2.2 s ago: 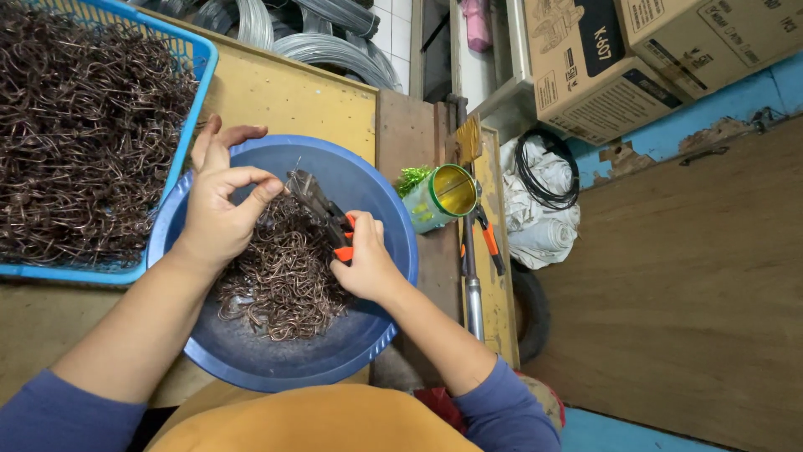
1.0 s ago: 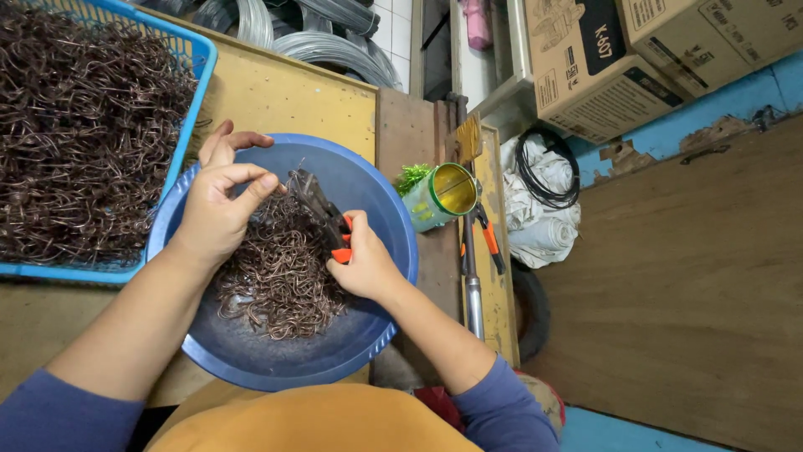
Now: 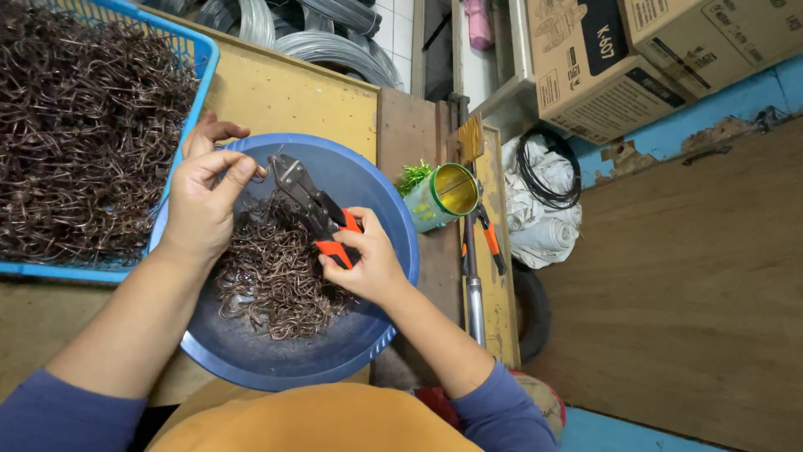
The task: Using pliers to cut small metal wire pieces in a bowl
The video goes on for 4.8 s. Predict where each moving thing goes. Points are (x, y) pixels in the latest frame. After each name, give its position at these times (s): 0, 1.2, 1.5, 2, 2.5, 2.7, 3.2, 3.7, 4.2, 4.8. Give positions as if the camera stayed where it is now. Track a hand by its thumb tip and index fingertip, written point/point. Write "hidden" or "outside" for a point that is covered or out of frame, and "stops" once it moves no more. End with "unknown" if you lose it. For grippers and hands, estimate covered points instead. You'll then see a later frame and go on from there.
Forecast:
small bent copper-colored wire piece: (269, 168) (266, 165) (268, 172) (268, 174) (273, 173) (278, 183) (264, 169) (255, 165) (254, 165) (261, 171)
left hand: (254, 159)/(263, 172) (248, 155)/(258, 169) (256, 159)/(264, 175) (256, 160)/(264, 176) (258, 160)/(267, 179) (267, 166)/(274, 182) (245, 154)/(255, 171) (233, 149)/(243, 167) (236, 149)/(246, 167) (246, 156)/(256, 175)
right hand: (321, 260)/(334, 243) (328, 251)/(338, 236) (328, 250)/(339, 236) (326, 249)/(339, 236) (323, 245)/(343, 237) (332, 240)/(347, 240) (327, 250)/(337, 240) (325, 274)/(333, 244) stops

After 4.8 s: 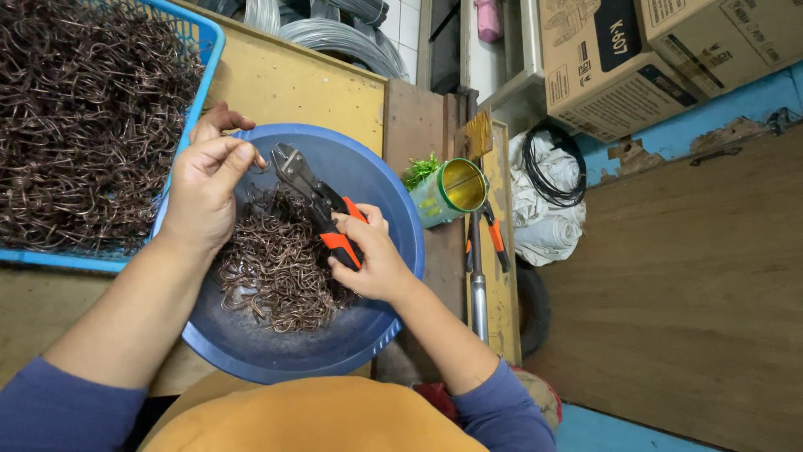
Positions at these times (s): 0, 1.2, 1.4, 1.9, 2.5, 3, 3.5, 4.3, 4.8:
orange-handled cutting pliers: (321, 205) (339, 208) (339, 209) (335, 216) (331, 216) (332, 218) (337, 208) (338, 212) (331, 212)
small bent copper-colored wire piece: (266, 162) (289, 175) (290, 175) (297, 180) (293, 177) (295, 179) (291, 177) (294, 179) (288, 171)
left hand: (252, 146)/(261, 166) (277, 164)/(284, 177) (280, 164)/(287, 178) (293, 174)/(292, 181) (288, 171)/(287, 180) (290, 174)/(291, 183) (282, 167)/(286, 179) (285, 172)/(289, 182) (282, 167)/(282, 175)
right hand: (330, 265)/(336, 239) (345, 248)/(349, 193) (343, 249)/(347, 200) (339, 246)/(334, 202) (332, 251)/(336, 218) (338, 250)/(340, 226) (342, 244)/(359, 202) (346, 247)/(347, 219) (317, 250)/(345, 209)

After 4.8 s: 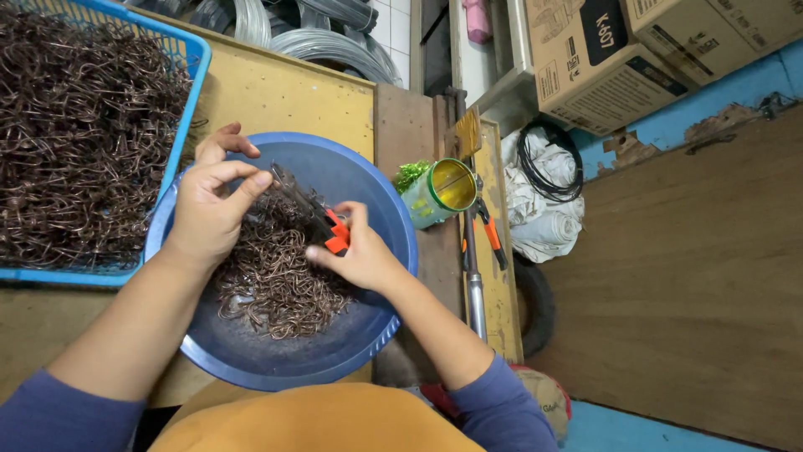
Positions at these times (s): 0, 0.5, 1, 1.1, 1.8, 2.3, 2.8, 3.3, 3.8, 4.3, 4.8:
orange-handled cutting pliers: (321, 218) (320, 216) (321, 209) (322, 212) (347, 203) (328, 212) (326, 212) (326, 211) (329, 212) stops
left hand: (269, 176)/(269, 184) (261, 170)/(264, 182) (257, 168)/(262, 181) (262, 171)/(265, 184) (249, 165)/(256, 179) (248, 165)/(257, 183) (248, 168)/(257, 186) (254, 170)/(261, 188) (257, 172)/(264, 188) stops
right hand: (309, 256)/(336, 215) (338, 265)/(328, 242) (340, 259)/(335, 231) (341, 260)/(338, 235) (352, 243)/(337, 202) (340, 257)/(329, 227) (341, 257)/(330, 228) (340, 255)/(335, 230) (341, 251)/(359, 200) (336, 254)/(333, 213) (337, 253)/(343, 234)

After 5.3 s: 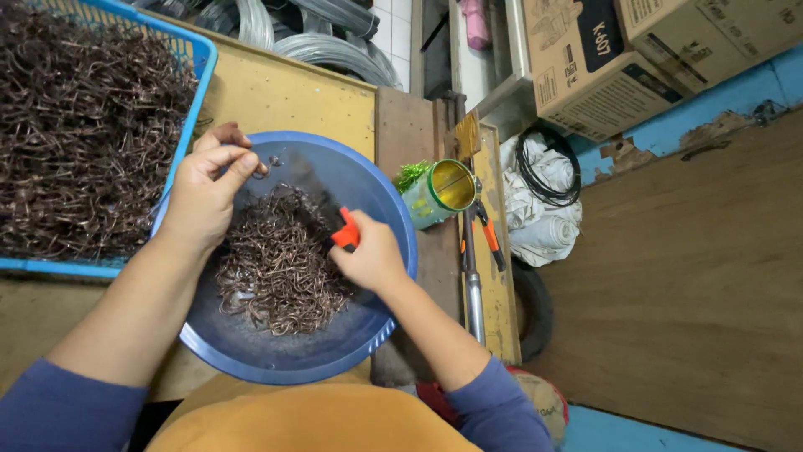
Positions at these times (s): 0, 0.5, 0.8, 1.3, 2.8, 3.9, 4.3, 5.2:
orange-handled cutting pliers: (335, 216) (370, 198) (360, 196) (345, 208) (340, 210) (343, 207) (339, 209) (334, 213)
small bent copper-colored wire piece: hidden hidden hidden hidden (305, 151) (295, 170) (278, 165) (283, 179)
left hand: (256, 156)/(263, 168) (281, 181)/(279, 190) (284, 179)/(276, 155) (139, 194)/(118, 177) (299, 148)/(306, 139) (300, 194)/(291, 185) (271, 178)/(269, 182) (280, 187)/(279, 195)
right hand: (337, 250)/(342, 234) (359, 233)/(358, 217) (348, 234)/(355, 188) (342, 243)/(356, 181) (345, 242)/(350, 238) (337, 237)/(351, 231) (334, 240)/(352, 233) (331, 245)/(350, 235)

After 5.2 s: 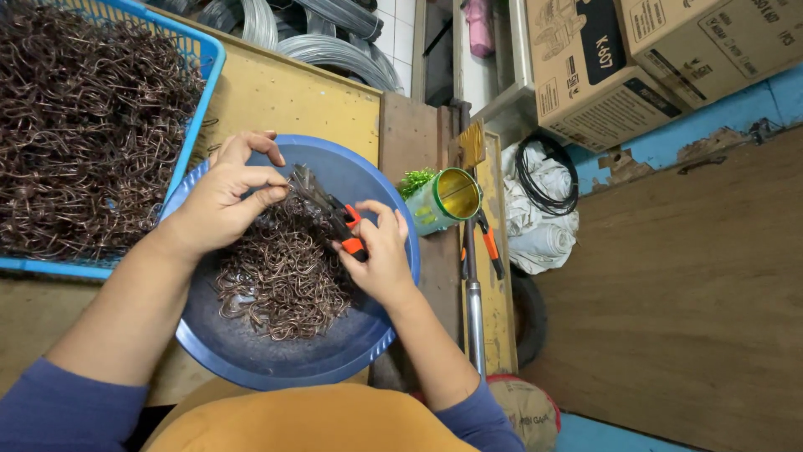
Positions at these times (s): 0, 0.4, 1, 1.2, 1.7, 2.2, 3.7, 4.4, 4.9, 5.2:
orange-handled cutting pliers: (339, 218) (331, 224) (329, 222) (330, 220) (329, 220) (322, 224) (329, 220) (332, 223) stops
left hand: (288, 191)/(286, 199) (285, 188)/(281, 199) (283, 185)/(284, 198) (281, 183)/(281, 196) (280, 182)/(279, 196) (276, 179)/(275, 196) (277, 184)/(276, 199) (285, 189)/(284, 195) (284, 188)/(285, 195) (289, 194)/(285, 199)
right hand: (335, 250)/(355, 241) (339, 254)/(346, 243) (346, 255)/(350, 242) (347, 250)/(354, 241) (340, 250)/(348, 237) (335, 264)/(335, 242) (347, 269)/(346, 240) (341, 263)/(341, 218) (344, 260)/(341, 231) (329, 254)/(331, 219)

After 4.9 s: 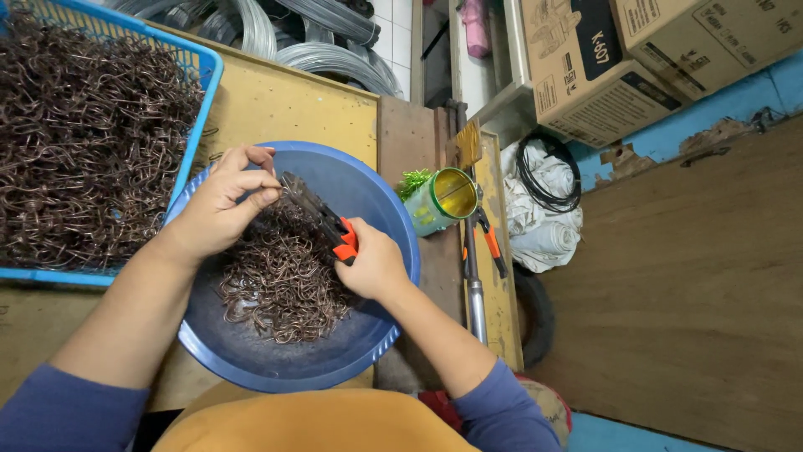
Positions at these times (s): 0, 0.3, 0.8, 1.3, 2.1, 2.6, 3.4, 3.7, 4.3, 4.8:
orange-handled cutting pliers: (330, 226) (327, 230) (326, 232) (325, 232) (359, 212) (336, 241) (339, 216) (324, 225) stops
small bent copper-colored wire piece: (285, 190) (290, 193) (286, 193) (285, 192) (281, 186) (275, 179) (268, 174) (271, 178) (276, 184) (281, 189)
left hand: (281, 192)/(282, 198) (286, 197)/(283, 203) (281, 197)/(279, 203) (281, 196)/(279, 204) (275, 190)/(275, 202) (268, 181)/(270, 194) (260, 174)/(263, 192) (262, 179)/(263, 197) (267, 186)/(267, 204) (273, 191)/(274, 207)
right hand: (343, 261)/(340, 233) (328, 256)/(329, 222) (323, 256)/(333, 235) (323, 254)/(338, 245) (356, 245)/(356, 240) (334, 267)/(337, 221) (338, 254)/(341, 236) (327, 257)/(342, 243) stops

